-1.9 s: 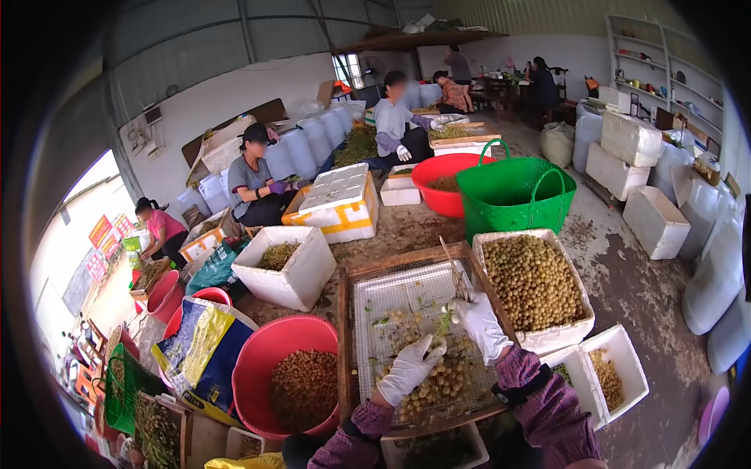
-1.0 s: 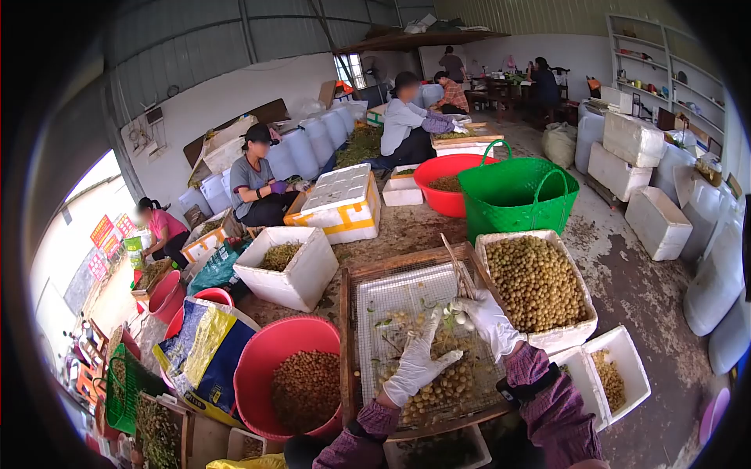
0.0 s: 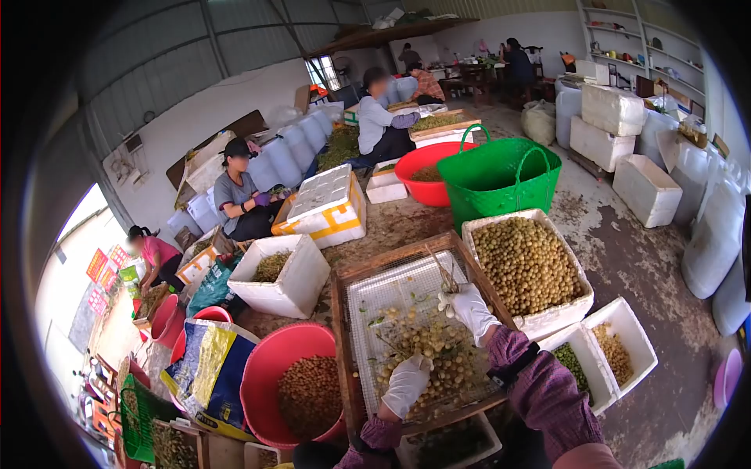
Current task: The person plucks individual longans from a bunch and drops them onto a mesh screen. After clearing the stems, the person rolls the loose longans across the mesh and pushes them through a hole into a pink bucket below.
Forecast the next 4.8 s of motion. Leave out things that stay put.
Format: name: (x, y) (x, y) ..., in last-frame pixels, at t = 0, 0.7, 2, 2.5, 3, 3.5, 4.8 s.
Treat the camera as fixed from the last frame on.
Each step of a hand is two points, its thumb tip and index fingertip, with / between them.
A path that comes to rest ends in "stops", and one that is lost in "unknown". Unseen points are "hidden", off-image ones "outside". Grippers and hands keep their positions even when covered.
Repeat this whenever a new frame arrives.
bunch of longan stems: (449, 298) (442, 303) (450, 295) (454, 286) (467, 275) (424, 308) (439, 298)
left hand: (430, 359)/(423, 358) (440, 339)/(443, 325) (408, 352)/(417, 345) (401, 347)/(405, 338) (319, 348)/(323, 345) (404, 341)/(397, 343) (419, 357)/(426, 348)
right hand: (438, 295)/(440, 305) (424, 303)/(424, 315) (441, 290)/(441, 305) (444, 280)/(442, 291) (452, 266)/(448, 277) (417, 321)/(420, 314) (431, 302)/(431, 299)

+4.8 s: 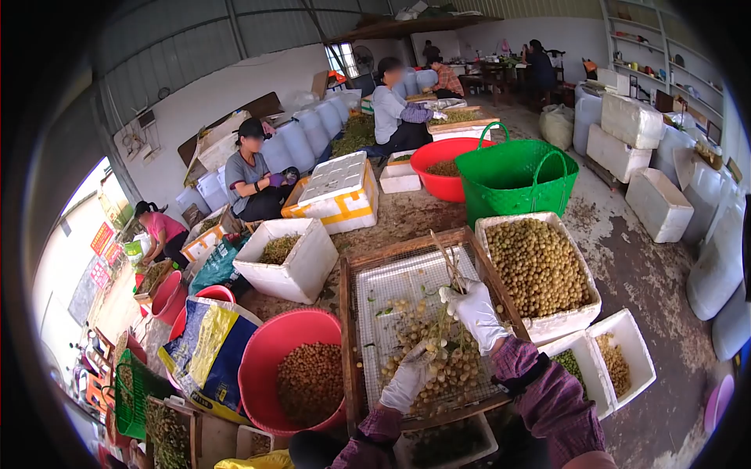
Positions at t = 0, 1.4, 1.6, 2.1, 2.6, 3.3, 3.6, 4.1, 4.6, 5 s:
bunch of longan stems: (454, 293) (455, 295) (461, 293) (471, 282) (482, 277) (438, 306) (441, 304) (469, 294) (461, 295) (463, 299)
left hand: (429, 352)/(436, 343) (435, 360)/(441, 359) (421, 352)/(432, 354) (388, 351)/(392, 355) (428, 366)/(443, 355) (413, 328)/(416, 318) (432, 346)/(438, 341) (438, 351)/(446, 354) (437, 349)/(443, 336) (447, 352)/(452, 342)
right hand: (446, 296)/(445, 293) (443, 300)/(443, 288) (447, 295)/(447, 282) (456, 283)/(461, 282) (466, 277)/(461, 271) (425, 318)/(425, 305) (428, 306)/(428, 310) (456, 284)/(455, 291) (447, 292)/(446, 301) (449, 290)/(447, 297)

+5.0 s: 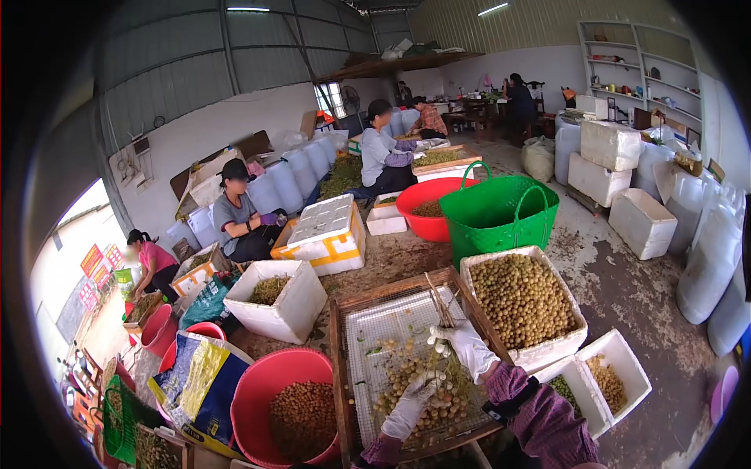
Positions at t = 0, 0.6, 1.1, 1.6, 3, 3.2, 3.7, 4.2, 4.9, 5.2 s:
bunch of longan stems: (446, 335) (449, 330) (455, 331) (455, 319) (445, 318) (356, 370) outside hidden hidden hidden
pile of loose longans: (428, 402) (428, 402) (428, 402) (428, 402) (428, 402) (428, 402) (428, 402) (428, 402) (426, 394) (414, 384)
left hand: (434, 386)/(439, 377) (429, 382)/(437, 380) (430, 390)/(437, 393) (398, 387)/(408, 378) (310, 398)/(302, 378) outside/(218, 466) unknown
right hand: (432, 328)/(431, 335) (436, 325)/(436, 333) (442, 323)/(441, 330) (439, 322)/(436, 323) (451, 297)/(442, 299) (371, 322)/(356, 326) outside outside (499, 363)/(508, 370) (501, 351)/(504, 355)

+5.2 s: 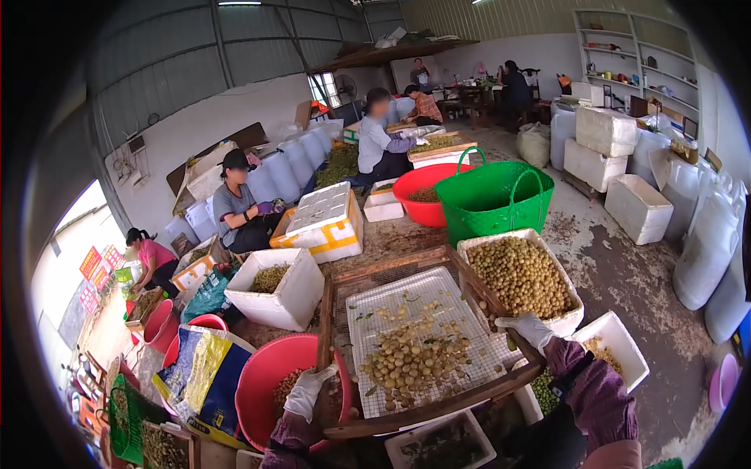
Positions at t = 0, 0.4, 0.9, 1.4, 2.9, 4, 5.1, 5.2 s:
pile of loose longans: (414, 361) (397, 373) (401, 379) (400, 346) (420, 366) (422, 384) stops
left hand: (335, 370)/(336, 372) (316, 373)/(315, 372) (315, 401)/(318, 405) (312, 398)/(314, 395) (340, 397)/(339, 397) (401, 357)/(407, 343) (373, 346)/(370, 339) (376, 346)/(374, 340)
right hand: (498, 328)/(502, 332) (495, 318)/(498, 323) (507, 332)/(518, 344) (516, 347)/(517, 345) (499, 331)/(506, 333) (416, 352)/(415, 343) (411, 323)/(409, 318) (415, 325)/(414, 319)

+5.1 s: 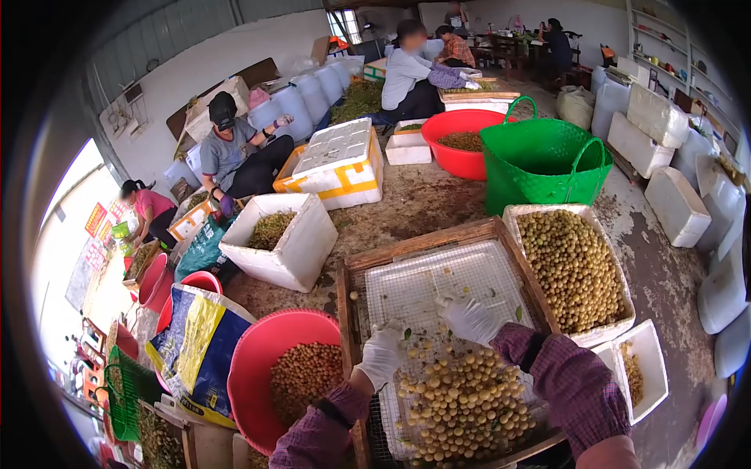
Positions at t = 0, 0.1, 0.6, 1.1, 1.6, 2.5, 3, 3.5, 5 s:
pile of loose longans: (464, 405) (464, 405) (464, 405) (464, 405) (465, 406) (464, 399) (460, 412) (463, 417) (473, 420)
left hand: (400, 342)/(397, 333) (405, 345)/(403, 335) (413, 339)/(419, 329) (442, 449)/(446, 441) outside (382, 397)/(382, 393) (381, 399)/(383, 385) (391, 392)/(387, 384) (429, 466)/(434, 466)
right hand: (453, 318)/(450, 310) (459, 320)/(457, 312) (458, 337)/(447, 327) (488, 365)/(486, 360) (490, 453)/(486, 447) (437, 410)/(427, 402) (451, 447)/(452, 436) (485, 463)/(488, 454) (548, 413)/(545, 410)

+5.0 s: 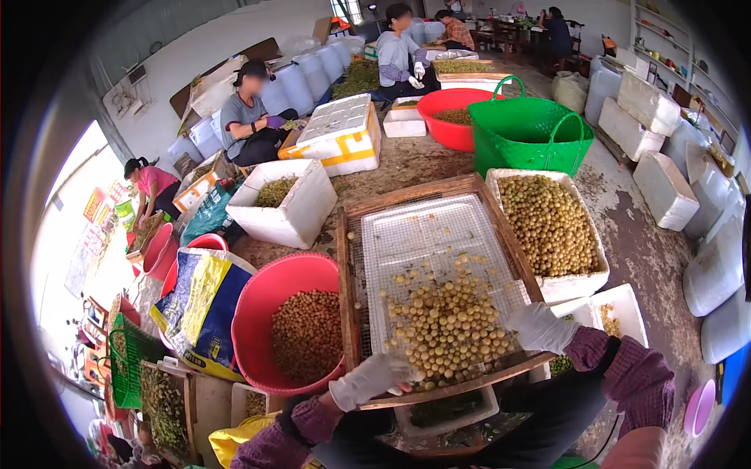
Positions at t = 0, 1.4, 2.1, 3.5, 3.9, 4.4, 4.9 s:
left hand: (410, 372)/(415, 375) (389, 325)/(387, 323) (365, 352)/(364, 348) (411, 416)/(416, 402) (422, 370)/(435, 359) (417, 374)/(426, 368) (414, 384)/(420, 377)
right hand: (519, 335)/(516, 333) (389, 358)/(392, 353) (421, 410)/(422, 404) (402, 319)/(400, 317) (420, 308)/(422, 305) (451, 381)/(449, 374) (440, 369)/(441, 363)

